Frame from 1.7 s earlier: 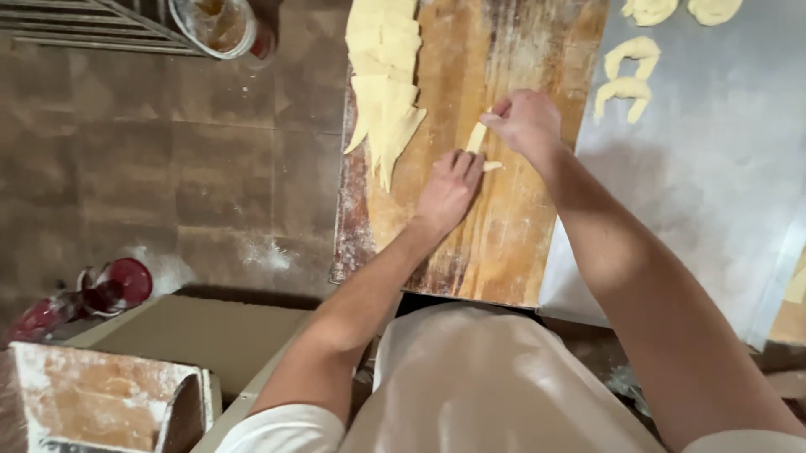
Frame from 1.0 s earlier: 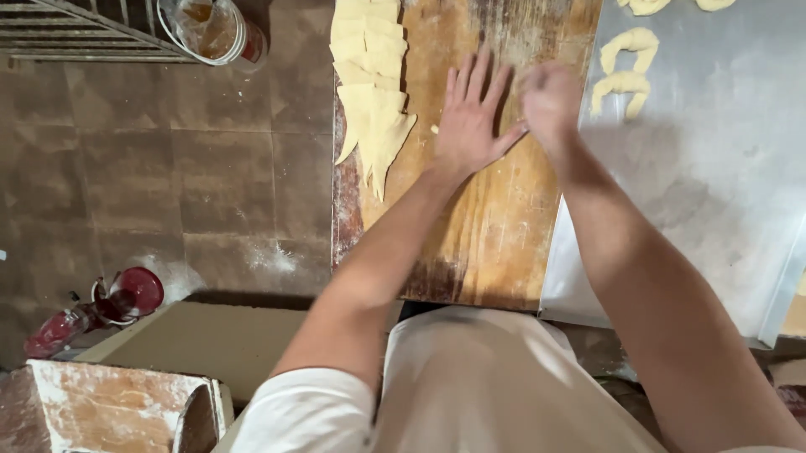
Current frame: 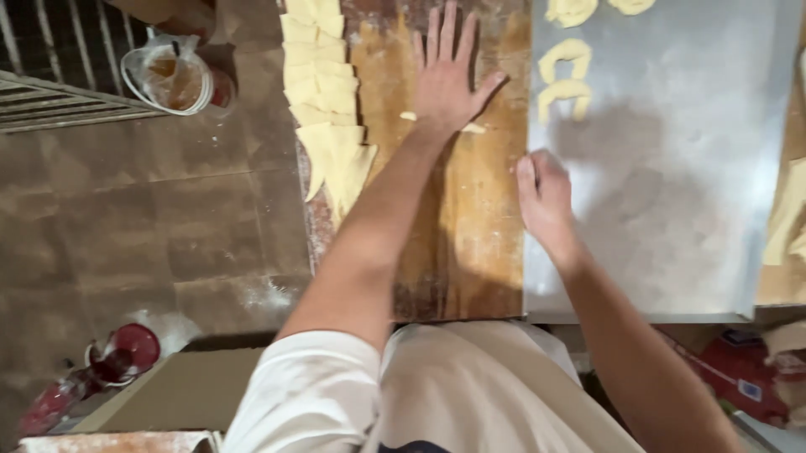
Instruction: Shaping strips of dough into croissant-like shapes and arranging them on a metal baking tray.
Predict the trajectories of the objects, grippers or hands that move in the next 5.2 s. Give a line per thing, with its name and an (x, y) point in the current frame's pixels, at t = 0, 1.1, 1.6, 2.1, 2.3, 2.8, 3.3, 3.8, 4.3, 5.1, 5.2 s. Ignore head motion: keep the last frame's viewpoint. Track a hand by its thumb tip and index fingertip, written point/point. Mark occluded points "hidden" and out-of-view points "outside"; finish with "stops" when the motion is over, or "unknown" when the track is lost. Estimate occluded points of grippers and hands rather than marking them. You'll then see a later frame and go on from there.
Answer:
pale croissant dough piece: (443, 122) (626, 48) (623, 52) (644, 64) (611, 95) (619, 101) (640, 48) (632, 47) (639, 48) (617, 55) (617, 55)
left hand: (503, 81)/(469, 23) (621, 60)/(612, 56) (604, 73)/(621, 2) (625, 95)/(664, 40) (603, 146)/(604, 104) (607, 130)/(600, 130) (625, 60)/(626, 45) (616, 63)/(612, 56) (607, 55)/outside (370, 175)/(361, 139) (356, 166)/(352, 152)
right hand: (522, 160)/(521, 170) (648, 68)/(651, 48) (632, 83)/(653, 68) (625, 111)/(665, 85) (619, 129)/(641, 98) (633, 107)/(639, 95) (650, 64)/(659, 52) (642, 64)/(661, 64) (636, 79)/(665, 70) (540, 208)/(544, 182) (490, 217)/(489, 192)

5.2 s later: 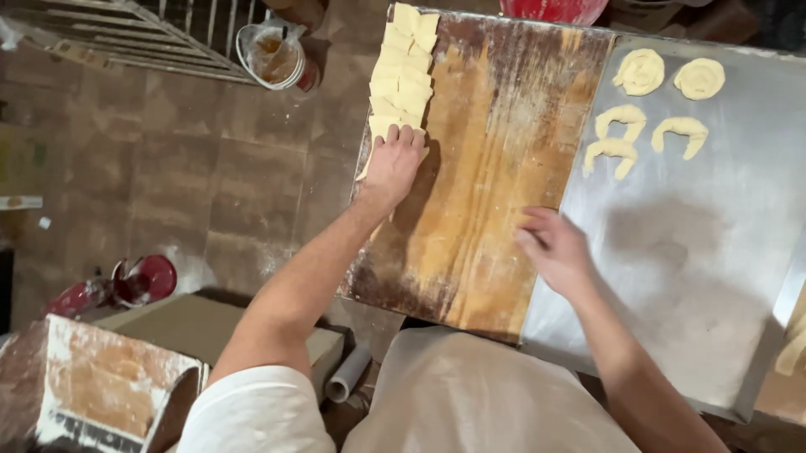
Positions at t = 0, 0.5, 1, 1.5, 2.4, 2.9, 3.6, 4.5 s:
pale croissant dough piece: (403, 161) (444, 246) (436, 250) (440, 251) (459, 212) (470, 191) (460, 226) (451, 236)
left hand: (415, 158)/(415, 145) (426, 239)/(426, 232) (418, 265)/(415, 264) (455, 318)/(440, 268) (510, 198)/(488, 134) (456, 232)/(460, 198) (471, 262)/(480, 229) (447, 267)/(461, 240)
right hand: (520, 235)/(525, 213) (458, 233)/(456, 224) (443, 254)/(450, 243) (441, 234)/(445, 223) (514, 145)/(516, 157) (501, 150)/(510, 135) (466, 195)/(475, 185) (471, 190)/(488, 186)

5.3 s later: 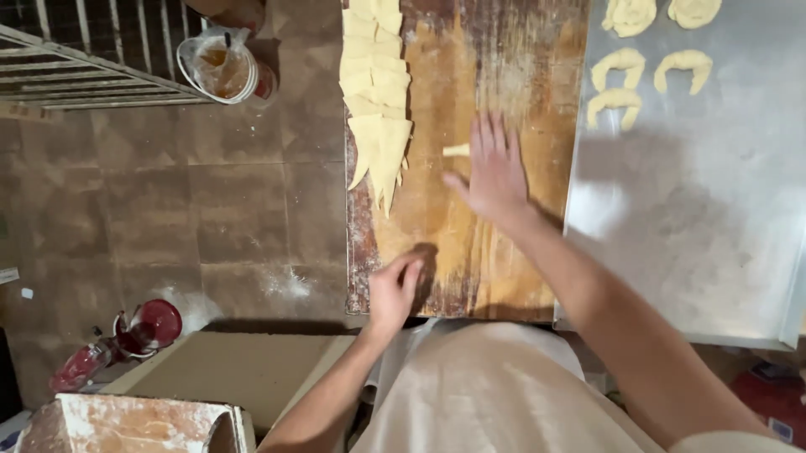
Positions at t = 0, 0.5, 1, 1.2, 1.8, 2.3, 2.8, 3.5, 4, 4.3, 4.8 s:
pale croissant dough piece: (466, 151) (618, 192) (698, 85) (690, 87) (695, 85) (676, 93) stops
pale croissant dough piece: (389, 146) (389, 146) (389, 146) (389, 146) (389, 146) (389, 146) (390, 150) (455, 222) (443, 246) (453, 223) (446, 193)
left hand: (416, 262)/(417, 255) (596, 193)/(606, 174) (670, 95)/(673, 85) (684, 96)/(667, 94) (660, 115)/(685, 28) (673, 203)/(651, 150) (385, 133)/(383, 122) (434, 213)/(433, 206) (449, 302)/(435, 280) (463, 285)/(454, 245) (504, 149)/(459, 101)
right hand: (441, 171)/(475, 115) (605, 203)/(615, 174) (715, 101)/(723, 84) (705, 102)/(718, 90) (698, 117)/(728, 113) (682, 188)/(713, 171) (556, 223)/(561, 219) (457, 207)/(471, 197) (451, 230)/(450, 218) (454, 176)/(455, 170) (516, 111)/(523, 111)

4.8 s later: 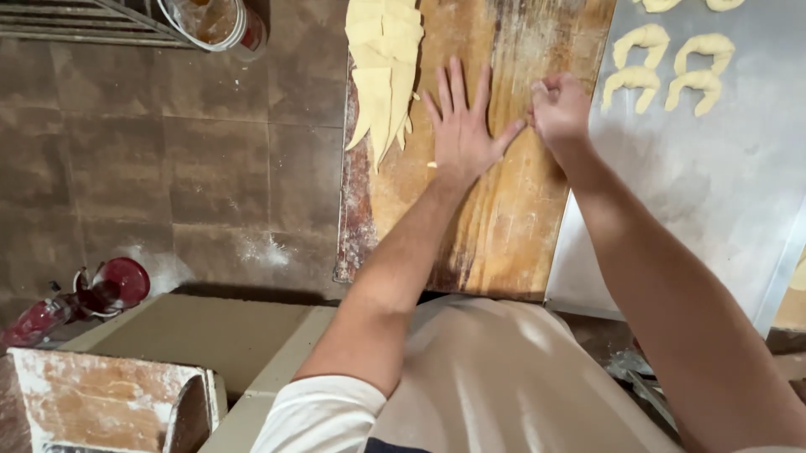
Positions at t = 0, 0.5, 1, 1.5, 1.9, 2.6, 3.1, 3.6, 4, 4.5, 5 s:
pale croissant dough piece: (453, 165) (451, 193) (474, 137) (459, 177) (476, 132) (706, 132) (796, 52) (773, 54) (792, 53) (786, 71) (774, 66)
left hand: (524, 121)/(482, 63) (446, 225)/(455, 204) (545, 99)/(520, 35) (457, 188)/(466, 170) (533, 117)/(520, 56) (698, 143)/(727, 108) (774, 57)/(788, 40) (749, 71)/(741, 70) (776, 86)/outside (643, 185)/(626, 145) (515, 242)/(496, 211)
right hand: (535, 85)/(541, 85) (468, 114)/(488, 111) (554, 50)/(544, 66) (475, 105)/(495, 102) (538, 69)/(541, 80) (770, 167)/(803, 141) (804, 70)/outside (789, 75)/(804, 75) (780, 85)/(790, 84) (770, 171)/(786, 162) (752, 85)/(760, 84)

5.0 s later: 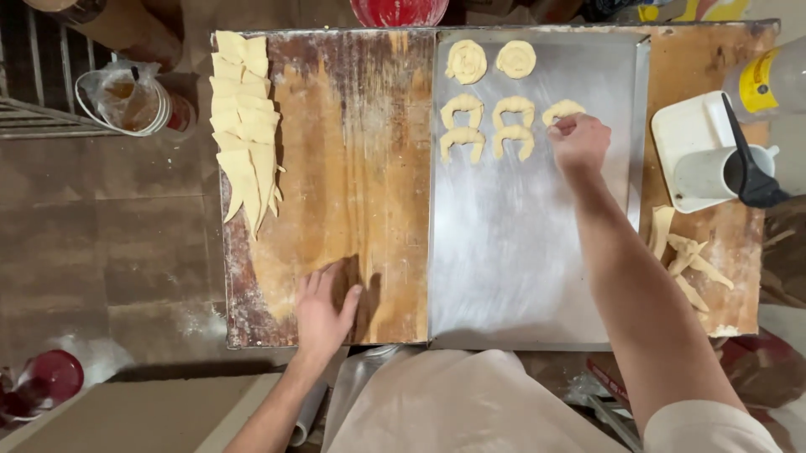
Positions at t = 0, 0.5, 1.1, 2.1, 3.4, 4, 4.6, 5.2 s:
pale croissant dough piece: (239, 176) (239, 176) (240, 177) (355, 277) hidden (335, 248) (348, 196) (338, 206)
left hand: (359, 288)/(340, 261) (353, 304)/(335, 281) (223, 200)/(200, 166) (326, 278)/(321, 272) (360, 195)/(329, 158) (337, 282)/(336, 249) (343, 213)/(344, 192) (376, 194)/(368, 152)
right hand: (553, 127)/(560, 125) (548, 128)/(554, 127) (523, 218)/(530, 221) (347, 272)/(351, 257) (372, 156)/(377, 168) (339, 190)/(359, 187) (349, 170)/(365, 169) (364, 154)/(371, 159)

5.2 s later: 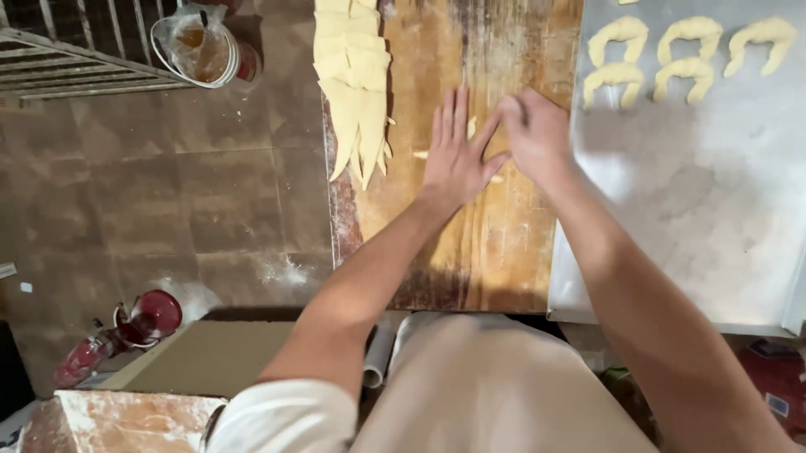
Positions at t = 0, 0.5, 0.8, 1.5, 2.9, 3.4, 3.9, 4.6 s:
pale croissant dough piece: (460, 166) (499, 129) outside (780, 59) (732, 74) stops
pale croissant dough piece: hidden hidden (367, 122) (367, 122) (371, 142) (448, 228) (433, 243) (443, 150)
left hand: (510, 152)/(501, 101) (494, 139)/(495, 121) (766, 124)/(797, 96) (732, 75)/(720, 82) (371, 151)/(365, 140) (429, 219)/(428, 215) (430, 288)/(417, 285) (470, 185)/(451, 136)
right hand: (500, 103)/(503, 109) (654, 261)/(650, 257) (776, 123)/(797, 104) (775, 80)/(798, 83) (476, 215)/(477, 184) (457, 212)/(459, 204) (445, 231)/(453, 219) (466, 110)/(470, 98)

